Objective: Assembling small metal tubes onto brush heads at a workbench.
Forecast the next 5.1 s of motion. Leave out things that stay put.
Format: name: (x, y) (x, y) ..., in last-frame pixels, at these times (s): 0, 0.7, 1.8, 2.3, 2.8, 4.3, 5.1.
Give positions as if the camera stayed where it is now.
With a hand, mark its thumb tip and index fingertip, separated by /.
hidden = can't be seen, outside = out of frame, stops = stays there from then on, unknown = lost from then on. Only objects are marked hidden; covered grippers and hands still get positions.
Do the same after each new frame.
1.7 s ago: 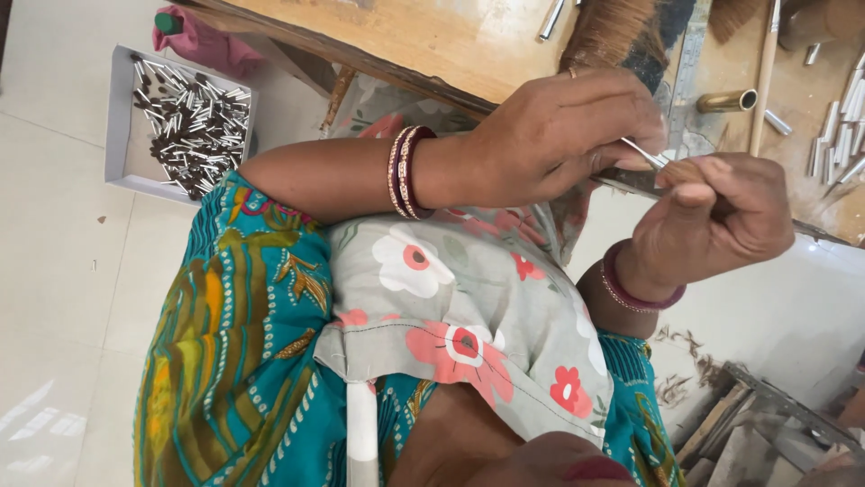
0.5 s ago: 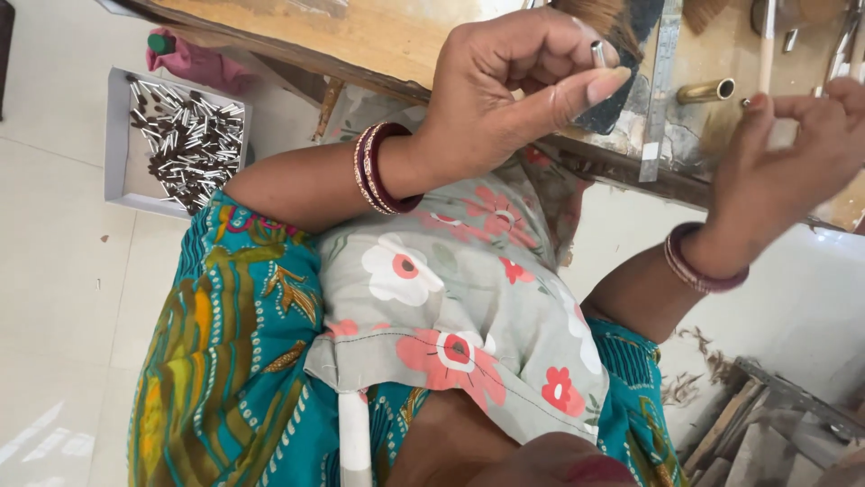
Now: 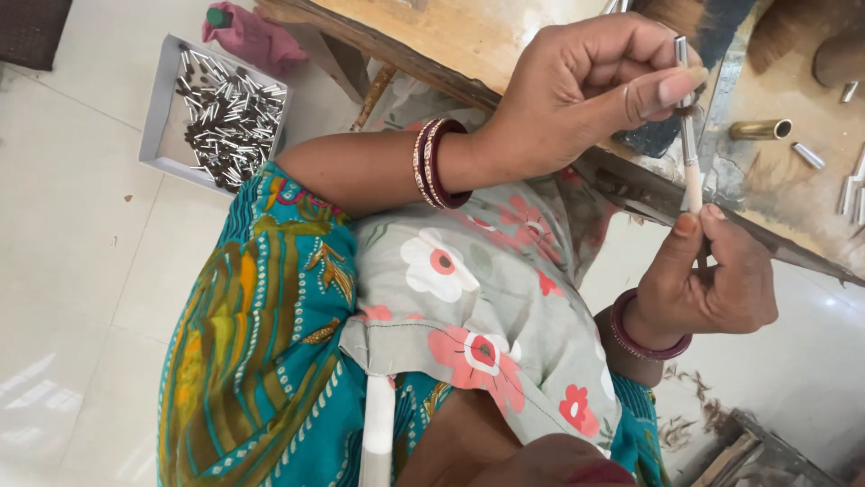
wooden stick tool with metal tip: (692, 183) (794, 125) stops
silver ferrule with brown bristles: (684, 70) (690, 160) (676, 201) (699, 213) (687, 230) hidden hidden
tuft of brown bristles: hidden hidden hidden hidden hidden (625, 109) (667, 154)
left hand: (672, 88)/(670, 90) (692, 184)/(656, 164) (688, 160)/(689, 168) (682, 232)/(664, 217) (601, 226)/(582, 222) (593, 122)/(634, 79) (662, 170)/(633, 147)
right hand: (692, 205)/(710, 212) (682, 222)/(708, 172) (654, 225)/(673, 206) (668, 253)/(691, 240) (681, 246)/(694, 239) (637, 153)/(639, 133) (688, 179)/(713, 178)

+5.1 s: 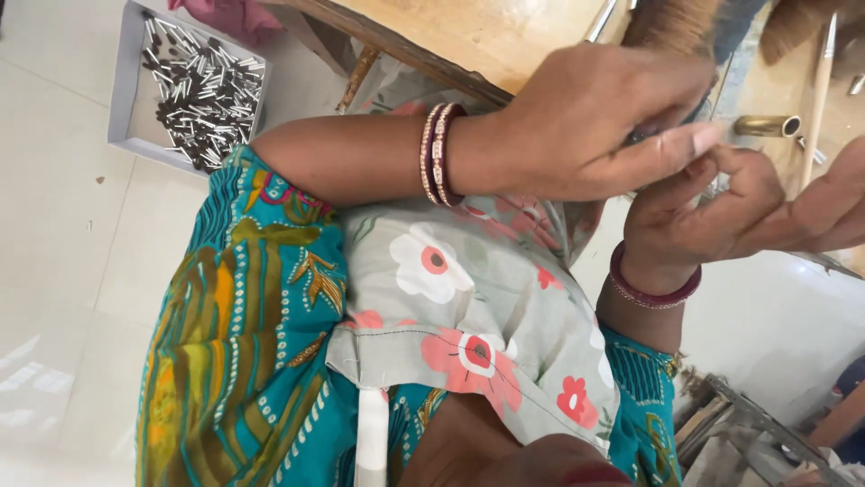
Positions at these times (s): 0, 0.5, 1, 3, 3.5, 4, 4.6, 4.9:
brass tube mould: (766, 126) (766, 126) (766, 126) (772, 131) (781, 128) (764, 124) (792, 113) (792, 113)
tuft of brown bristles: (696, 126) (730, 164) (740, 184) hidden hidden hidden (810, 187) (787, 188)
left hand: (694, 147)/(661, 118) (715, 157)/(729, 122) (717, 190)/(723, 170) outside/(602, 0) outside unknown
right hand: (720, 155)/(744, 153) (747, 193)/(757, 177) (712, 202)/(730, 177) (731, 132)/(761, 122) (730, 130)/(763, 143) (776, 142)/(794, 130) (862, 228)/(833, 211) (791, 228)/(801, 177)

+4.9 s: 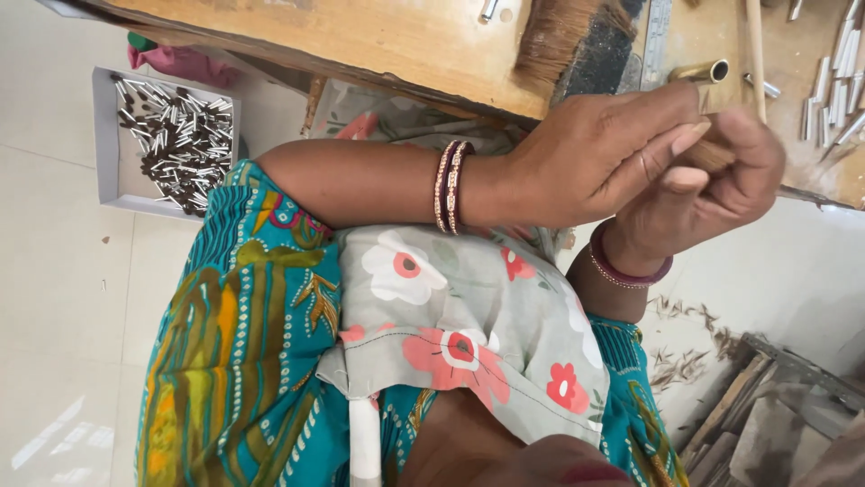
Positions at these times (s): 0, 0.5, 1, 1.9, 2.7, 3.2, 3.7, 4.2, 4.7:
silver ferrule tube: hidden hidden hidden (641, 144) (628, 140) (631, 149) (634, 157) (640, 105) outside
tuft of brown bristles: (708, 152) hidden hidden (689, 159) (680, 164) (677, 164) hidden hidden hidden
left hand: (684, 145)/(684, 127) (602, 43)/(611, 14) unknown
right hand: (718, 188)/(723, 138) (744, 177)/(739, 156) (738, 173)/(735, 154) (705, 178)/(693, 154) (652, 206)/(713, 136) (619, 260)/(722, 131) (633, 163)/(648, 144) (652, 133)/(666, 118) (730, 93)/(747, 91)

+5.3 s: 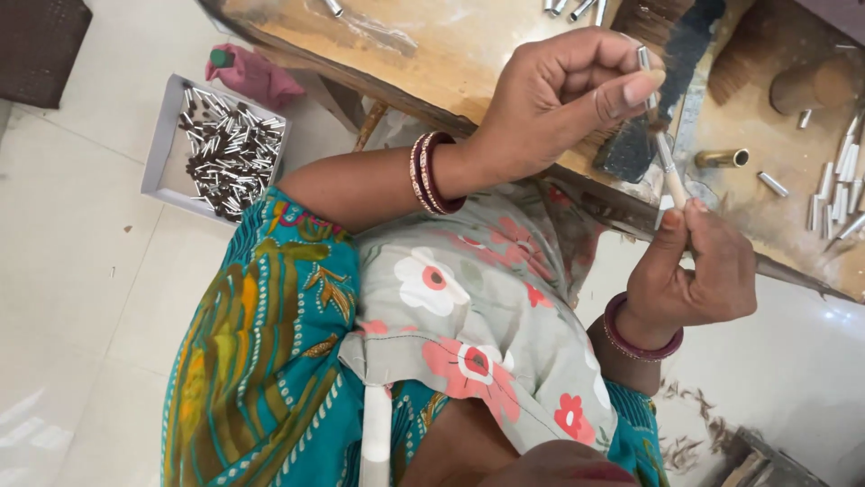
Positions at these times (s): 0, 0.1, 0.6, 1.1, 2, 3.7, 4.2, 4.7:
wooden stick tool with metal tip: (674, 187) (667, 181) (761, 144) (756, 124) stops
silver ferrule tube: (647, 76) (644, 80) (638, 89) (653, 204) (648, 201) hidden hidden hidden
tuft of brown bristles: (655, 119) (650, 116) (632, 64) (643, 110) (660, 181) hidden hidden hidden
left hand: (635, 90)/(638, 89) (634, 96)/(634, 99) (635, 111)/(626, 112) (650, 192)/(648, 181) (638, 216)/(632, 205) (567, 151)/(607, 89) (582, 170)/(574, 88) (562, 139)/(591, 88)
right hand: (678, 205)/(692, 206) (671, 196)/(685, 199) (738, 177)/(755, 181) (640, 214)/(652, 195) (620, 226)/(632, 224) (716, 186)/(718, 166) (602, 189)/(626, 179) (602, 161)/(611, 150)

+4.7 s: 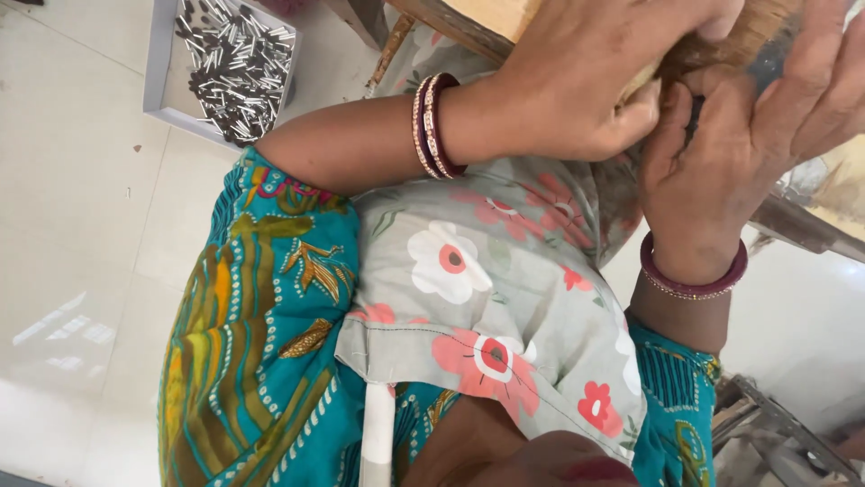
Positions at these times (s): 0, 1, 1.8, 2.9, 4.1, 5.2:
brass tube mould: (841, 126) (841, 126) (841, 126) (841, 126) (850, 162) (846, 145)
tuft of brown bristles: (679, 68) (740, 200) hidden (837, 127) hidden hidden
left hand: (643, 92)/(704, 24) (742, 167)/(711, 141) (856, 119)/outside (615, 141)/(701, 13) outside (739, 58)/(744, 29)
right hand: (682, 121)/(696, 107) (740, 167)/(769, 173) (856, 129)/(842, 134) (777, 156)/outside (765, 121)/(796, 138) (813, 153)/(824, 138)

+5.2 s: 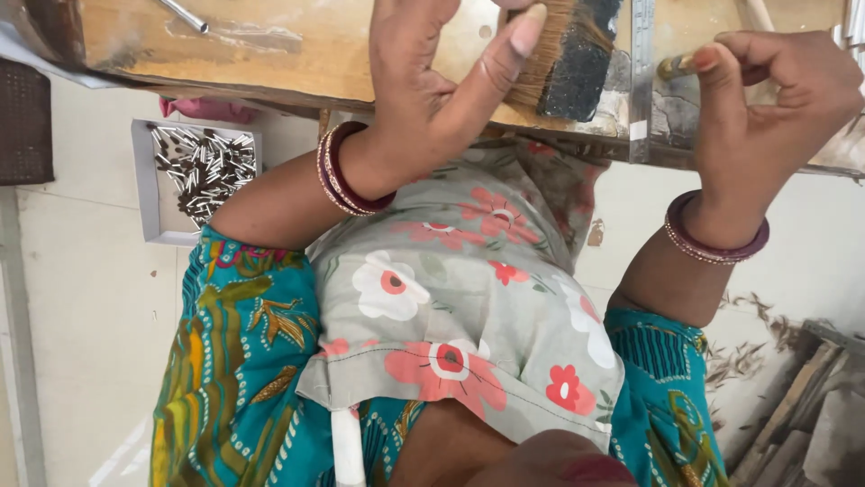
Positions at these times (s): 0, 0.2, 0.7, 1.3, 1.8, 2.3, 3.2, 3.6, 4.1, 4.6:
brass tube mould: (687, 65) (669, 72) (642, 38) (642, 38) (642, 38) (642, 38) (713, 58) (707, 74) (701, 50) (685, 59)
tuft of brown bristles: hidden hidden (711, 107) hidden hidden (703, 21) hidden hidden hidden hidden
left hand: (533, 29)/(520, 7) (569, 69)/(561, 45) (668, 113)/(677, 90) (668, 95)/(684, 57) (738, 36)/outside (645, 11)/outside outside/(496, 5) outside outside (521, 11)/outside
right hand: (700, 79)/(712, 62) (704, 63)/(710, 67) (757, 120)/(723, 132) (777, 130)/(769, 119) (720, 45)/(742, 59) (684, 122)/(846, 13) (675, 62)/(708, 42) (656, 61)/(695, 66) (655, 53)/(697, 58) (706, 70)/(718, 49)

